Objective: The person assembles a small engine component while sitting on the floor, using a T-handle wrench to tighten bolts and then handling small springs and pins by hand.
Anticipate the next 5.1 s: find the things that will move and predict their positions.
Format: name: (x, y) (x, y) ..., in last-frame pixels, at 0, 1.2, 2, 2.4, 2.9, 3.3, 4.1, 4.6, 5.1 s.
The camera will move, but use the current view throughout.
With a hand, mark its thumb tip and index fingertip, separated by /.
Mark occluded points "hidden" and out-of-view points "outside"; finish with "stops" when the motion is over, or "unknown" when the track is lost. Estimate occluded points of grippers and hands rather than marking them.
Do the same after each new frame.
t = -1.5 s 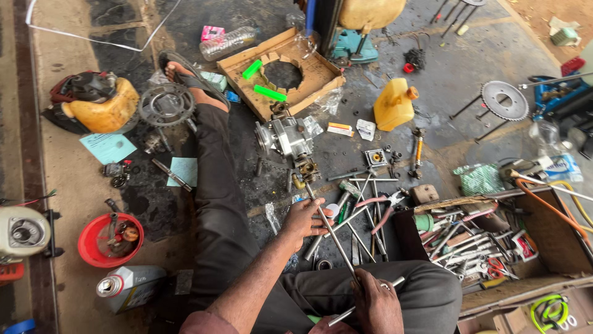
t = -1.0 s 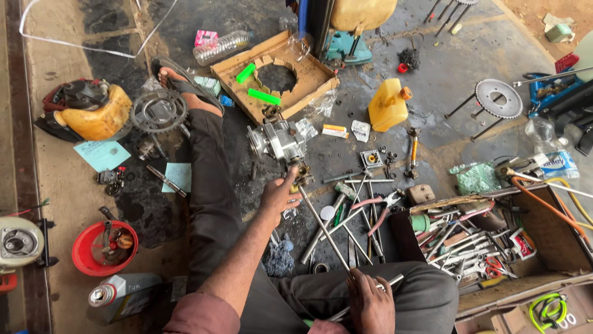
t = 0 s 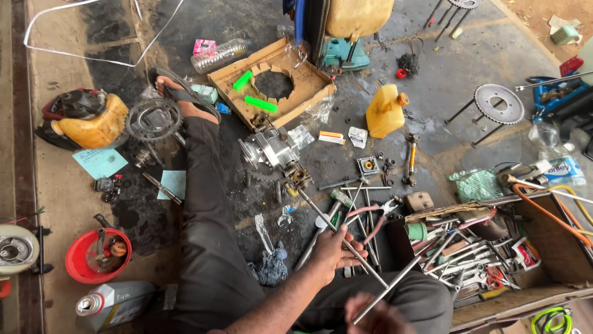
steel T-handle wrench: (350, 247) (337, 255) (346, 255) (347, 254) (345, 253) (349, 254) (345, 261) (339, 250) (343, 254)
left hand: (343, 226)/(349, 239) (325, 227)/(332, 243) (333, 220)/(340, 237) (322, 207)/(331, 220) (318, 201)/(324, 215) (318, 198)/(325, 212) (314, 201)/(321, 215) (309, 192)/(316, 205) (311, 193)/(318, 207)
right hand: (386, 294)/(372, 292) (363, 307)/(367, 295) (384, 320)/(394, 297) (378, 315)/(384, 296) (387, 297)/(369, 313) (391, 298)/(377, 308) (388, 299)/(377, 292) (385, 294)/(384, 284) (378, 292)/(354, 301)

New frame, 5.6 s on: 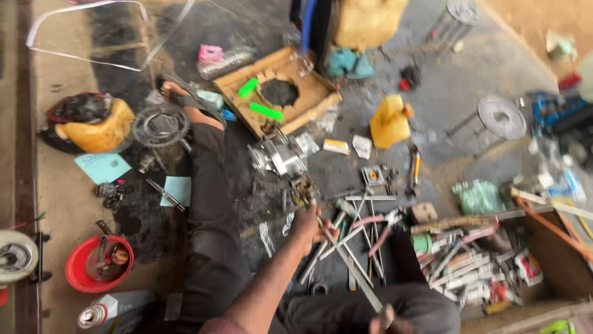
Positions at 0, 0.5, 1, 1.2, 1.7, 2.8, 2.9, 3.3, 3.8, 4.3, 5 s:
steel T-handle wrench: (350, 270) (333, 266) (338, 258) (337, 261) (335, 260) (353, 246) (354, 245) (363, 242) (356, 238) (334, 235) (337, 234)
silver and brass engine pump assembly: (284, 158) (284, 158) (284, 158) (284, 158) (284, 158) (284, 158) (284, 158) (284, 158) (284, 153) (256, 146) (256, 146)
left hand: (313, 199)/(318, 212) (312, 197)/(316, 209) (308, 194)/(315, 206) (308, 195)/(315, 208) (308, 193)/(316, 204) (327, 197)/(335, 202) (328, 198)/(337, 202) (342, 206)/(354, 218) (263, 145)/(252, 151) (222, 140)/(218, 151) (333, 222)/(341, 235)
right hand: (387, 294)/(379, 292) (366, 309)/(372, 289) (382, 307)/(383, 298) (379, 298)/(361, 303) (378, 295)/(358, 297) (384, 305)/(387, 285) (396, 307)/(391, 284) (395, 280)/(399, 274) (385, 282)/(388, 271) (362, 276)/(361, 264) (386, 277)/(377, 260)

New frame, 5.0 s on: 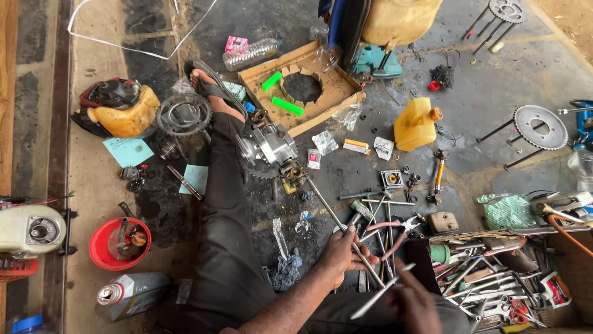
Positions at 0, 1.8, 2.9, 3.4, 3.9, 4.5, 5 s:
left hand: (348, 227)/(355, 241) (340, 215)/(348, 228) (340, 212)/(348, 226) stops
right hand: (399, 287)/(390, 269) (375, 300)/(400, 281) (387, 289)/(395, 283) (393, 283)/(387, 282) (392, 286)/(395, 280) (400, 279)/(404, 270) (369, 285)/(381, 259)

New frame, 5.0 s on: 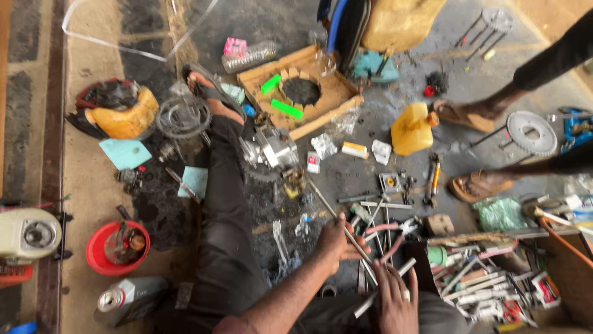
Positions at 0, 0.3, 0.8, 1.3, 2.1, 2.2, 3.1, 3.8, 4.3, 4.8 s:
steel T-handle wrench: (352, 239) (352, 238) (371, 243) (377, 232) (376, 244) (372, 244) (380, 256) (370, 248) (370, 250) (373, 244)
silver and brass engine pump assembly: (276, 149) (276, 149) (285, 168) (285, 167) (280, 172) (281, 169) (287, 172) (287, 174) (285, 171) (286, 167)
left hand: (341, 214)/(350, 229) (289, 177)/(267, 167) (309, 198)/(291, 189) (310, 167)/(292, 145) (303, 170)/(288, 147) (303, 170)/(289, 145) (309, 172)/(295, 147) (308, 173)/(295, 149) (306, 174)/(292, 149) (306, 167)/(293, 140)
right hand: (370, 290)/(381, 264) (374, 278)/(376, 260) (403, 284)/(398, 261) (416, 270)/(415, 255) (428, 272)/(423, 260) (434, 277)/(429, 265) (431, 266)/(435, 267) (398, 264)/(422, 269) (403, 249)/(401, 253) (406, 262)/(399, 278)

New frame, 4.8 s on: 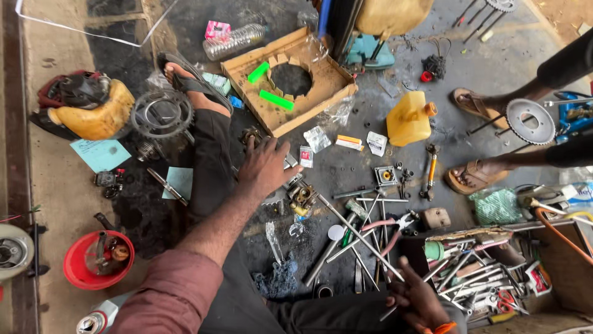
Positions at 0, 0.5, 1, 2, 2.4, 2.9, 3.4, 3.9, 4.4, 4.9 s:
steel T-handle wrench: (367, 245) (365, 255) (363, 244) (357, 262) (355, 260) (354, 257) stops
right hand: (401, 264)/(394, 279) (401, 266)/(394, 295) (399, 287)/(399, 273) (382, 297)/(387, 290) (388, 301)/(390, 286) (391, 297)/(389, 280) (393, 272)/(385, 288) (400, 312)/(414, 279) (403, 294)/(382, 295) (419, 299)/(415, 288)

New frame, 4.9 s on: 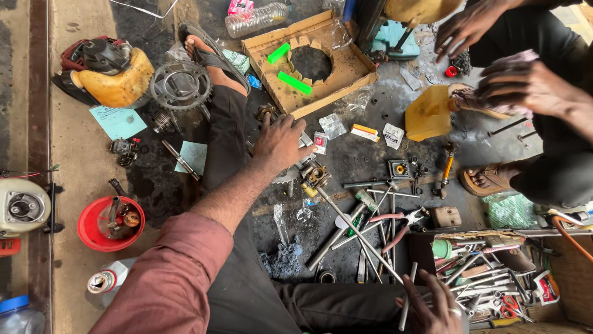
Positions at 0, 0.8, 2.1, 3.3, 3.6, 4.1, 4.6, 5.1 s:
steel T-handle wrench: (366, 243) (368, 248) (369, 247) (358, 249) (360, 248) (357, 245) (355, 243) (378, 238)
right hand: (425, 290)/(421, 279) (416, 288)/(414, 280) (413, 302)/(436, 274) (384, 280)/(400, 293) (384, 269)/(383, 281) (392, 291)/(400, 276) (391, 272)/(391, 291) (399, 274)/(400, 273)

